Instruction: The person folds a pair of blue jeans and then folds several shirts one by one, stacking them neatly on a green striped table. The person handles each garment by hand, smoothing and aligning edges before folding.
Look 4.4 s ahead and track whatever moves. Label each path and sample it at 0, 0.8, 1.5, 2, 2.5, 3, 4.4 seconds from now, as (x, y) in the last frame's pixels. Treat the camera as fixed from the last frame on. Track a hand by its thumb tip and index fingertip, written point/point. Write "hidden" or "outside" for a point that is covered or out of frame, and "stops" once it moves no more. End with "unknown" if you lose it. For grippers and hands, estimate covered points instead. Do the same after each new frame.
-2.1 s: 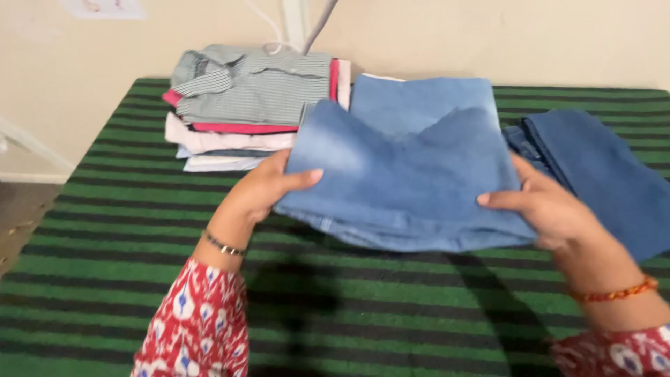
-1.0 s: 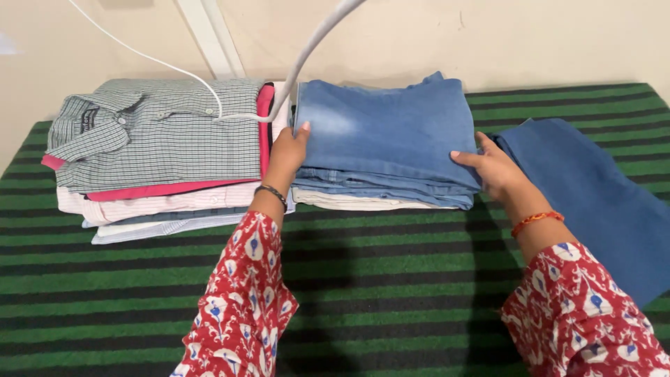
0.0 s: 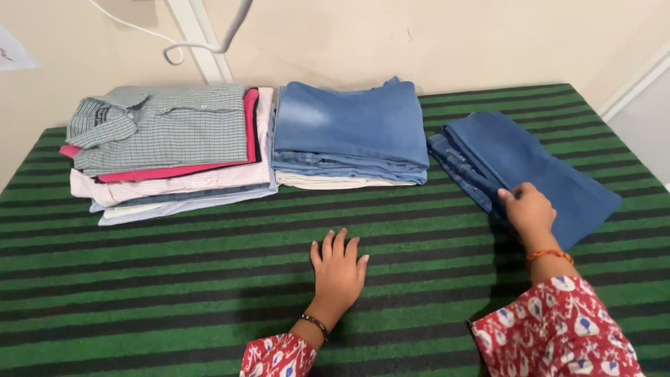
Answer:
dark blue jeans: (523, 173) (566, 288) (161, 261) (166, 354) (159, 365) (292, 268) (307, 282)
left hand: (366, 259)/(355, 239) (406, 293)/(388, 244) outside (97, 375)/(100, 372) (85, 375)/(85, 364) (155, 186)/(101, 155) (98, 315)/(74, 320)
right hand: (503, 194)/(517, 196) outside/(659, 91) (489, 232)/(495, 247) (345, 320)/(336, 287) (256, 278)/(258, 275) (538, 252)/(537, 246) (578, 278)/(599, 273)

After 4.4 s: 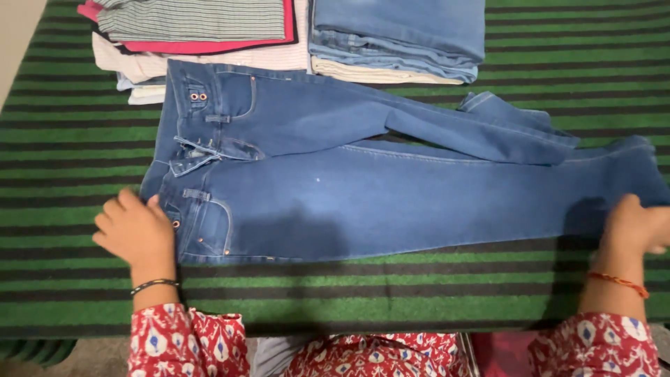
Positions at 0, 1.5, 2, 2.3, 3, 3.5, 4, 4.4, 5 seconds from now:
dark blue jeans: (377, 173) (356, 181) (355, 185) (347, 177) (351, 201) (357, 201) (364, 207) (342, 187) (359, 187)
left hand: (155, 199)/(133, 202) (225, 94)/(215, 83) (163, 132)/(165, 121) (137, 117)/(137, 100) (164, 249)/(171, 237) (197, 265)/(183, 253) (242, 165)/(210, 164) (195, 142)/(157, 149) (355, 189)/(326, 158)
right hand: (631, 196)/(656, 191) (470, 155)/(486, 136) (477, 164)/(481, 157) (512, 179)/(518, 178) (527, 225)/(527, 221) (535, 237)/(529, 230) (530, 232)/(530, 233) (503, 226)/(507, 224) (493, 224)/(504, 209)

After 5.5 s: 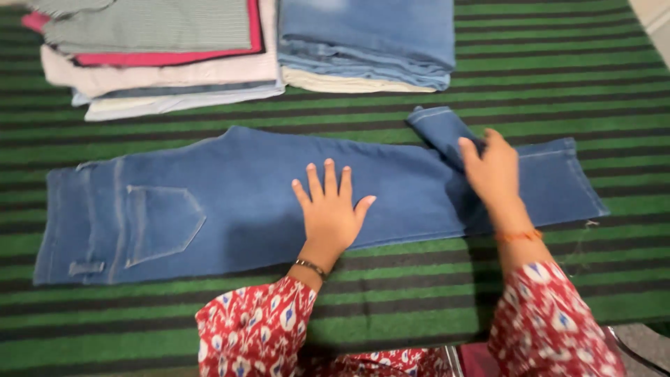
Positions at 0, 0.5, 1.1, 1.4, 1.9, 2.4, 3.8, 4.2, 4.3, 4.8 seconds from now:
dark blue jeans: (314, 197) (309, 195) (307, 198) (306, 197) (309, 198) (310, 199) (314, 199) (298, 198) stops
left hand: (371, 198)/(344, 168) (368, 193)/(342, 165) (369, 193)/(341, 165) (370, 192)/(343, 166) (391, 237)/(385, 225) (391, 237)/(387, 230) (163, 198)/(149, 198) (113, 204)/(73, 207) (90, 207)/(37, 217) (28, 195)/(16, 218)
right hand: (460, 140)/(487, 129) (593, 130)/(604, 128) (527, 126)/(533, 125) (588, 175)/(611, 172) (589, 183)/(609, 170) (594, 195)/(617, 173) (458, 191)/(463, 185) (325, 206)/(332, 181) (324, 209)/(332, 181) (327, 211)/(336, 185)

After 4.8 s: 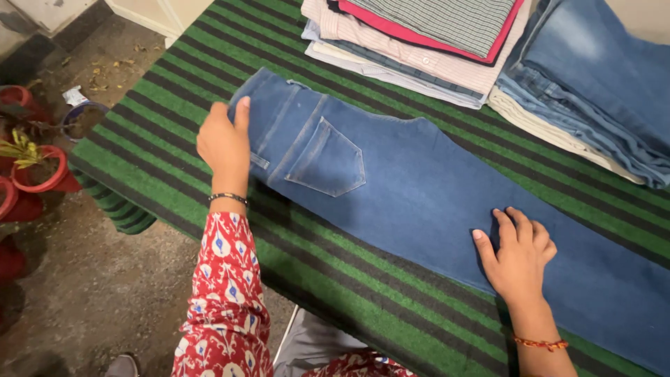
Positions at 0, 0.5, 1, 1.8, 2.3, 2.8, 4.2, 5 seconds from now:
dark blue jeans: (461, 209) (460, 209) (458, 211) (493, 227) (486, 223) (481, 224) (458, 197) (417, 190)
left hand: (249, 104)/(230, 118) (264, 106)/(243, 103) (346, 93)/(331, 90) (481, 191)/(479, 183) (548, 305)/(537, 300) (638, 300)/(631, 241) (567, 190)/(563, 204) (455, 198)/(449, 171)
right hand: (476, 234)/(497, 212) (475, 232)/(496, 212) (478, 232)/(497, 212) (547, 229)/(546, 226) (640, 256)/(652, 251) (652, 258)/(665, 251) (596, 269)/(604, 254) (608, 258)/(613, 247)

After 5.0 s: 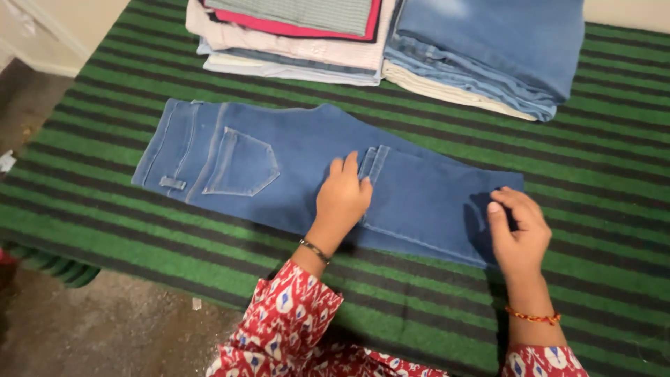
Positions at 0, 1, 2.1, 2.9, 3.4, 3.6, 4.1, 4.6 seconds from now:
dark blue jeans: (330, 180) (334, 184) (353, 180) (314, 175) (271, 177) (267, 178) (266, 180) (258, 177)
left hand: (367, 181)/(358, 158) (373, 207)/(378, 192) (391, 239)/(390, 216) (334, 192)/(339, 179) (255, 184)/(257, 164) (222, 166)/(224, 138) (181, 157)/(190, 164) (172, 137)/(164, 139)
right hand: (495, 205)/(497, 195) (521, 223)/(526, 222) (563, 225)/(537, 215) (403, 180)/(405, 172) (335, 195)/(334, 183) (357, 197)/(357, 181) (331, 226)/(336, 193) (328, 230)/(331, 198)

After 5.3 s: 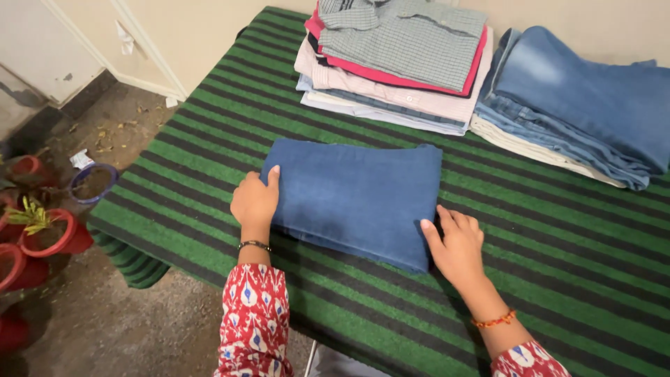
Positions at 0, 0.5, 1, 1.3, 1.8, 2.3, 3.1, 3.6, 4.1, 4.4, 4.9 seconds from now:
light blue faded jeans: (584, 101) (584, 101) (584, 101) (584, 101) (584, 101) (584, 101) (584, 101) (584, 101) (584, 101) (567, 124) (576, 120)
dark blue jeans: (351, 201) (350, 198) (458, 210) (493, 233) (497, 235) (589, 121) (577, 78) (582, 77) (585, 78) (579, 74) (593, 68)
left hand: (276, 168)/(257, 177) (272, 167)/(258, 183) (369, 175)/(353, 185) (415, 188)/(394, 191) (433, 174)/(419, 184) (513, 39)/(488, 53) (511, 34)/(489, 41) (522, 58)/(492, 54) (513, 61)/(478, 81) (510, 65)/(471, 86) (521, 61)/(486, 86)
right hand: (427, 224)/(439, 208) (414, 204)/(413, 184) (534, 223)/(536, 194) (585, 262)/(585, 245) (585, 258)/(575, 256) outside (664, 95)/(669, 94) (659, 112)/(643, 135) (652, 119)/(624, 133) (635, 126)/(617, 132) (657, 116)/(648, 120)

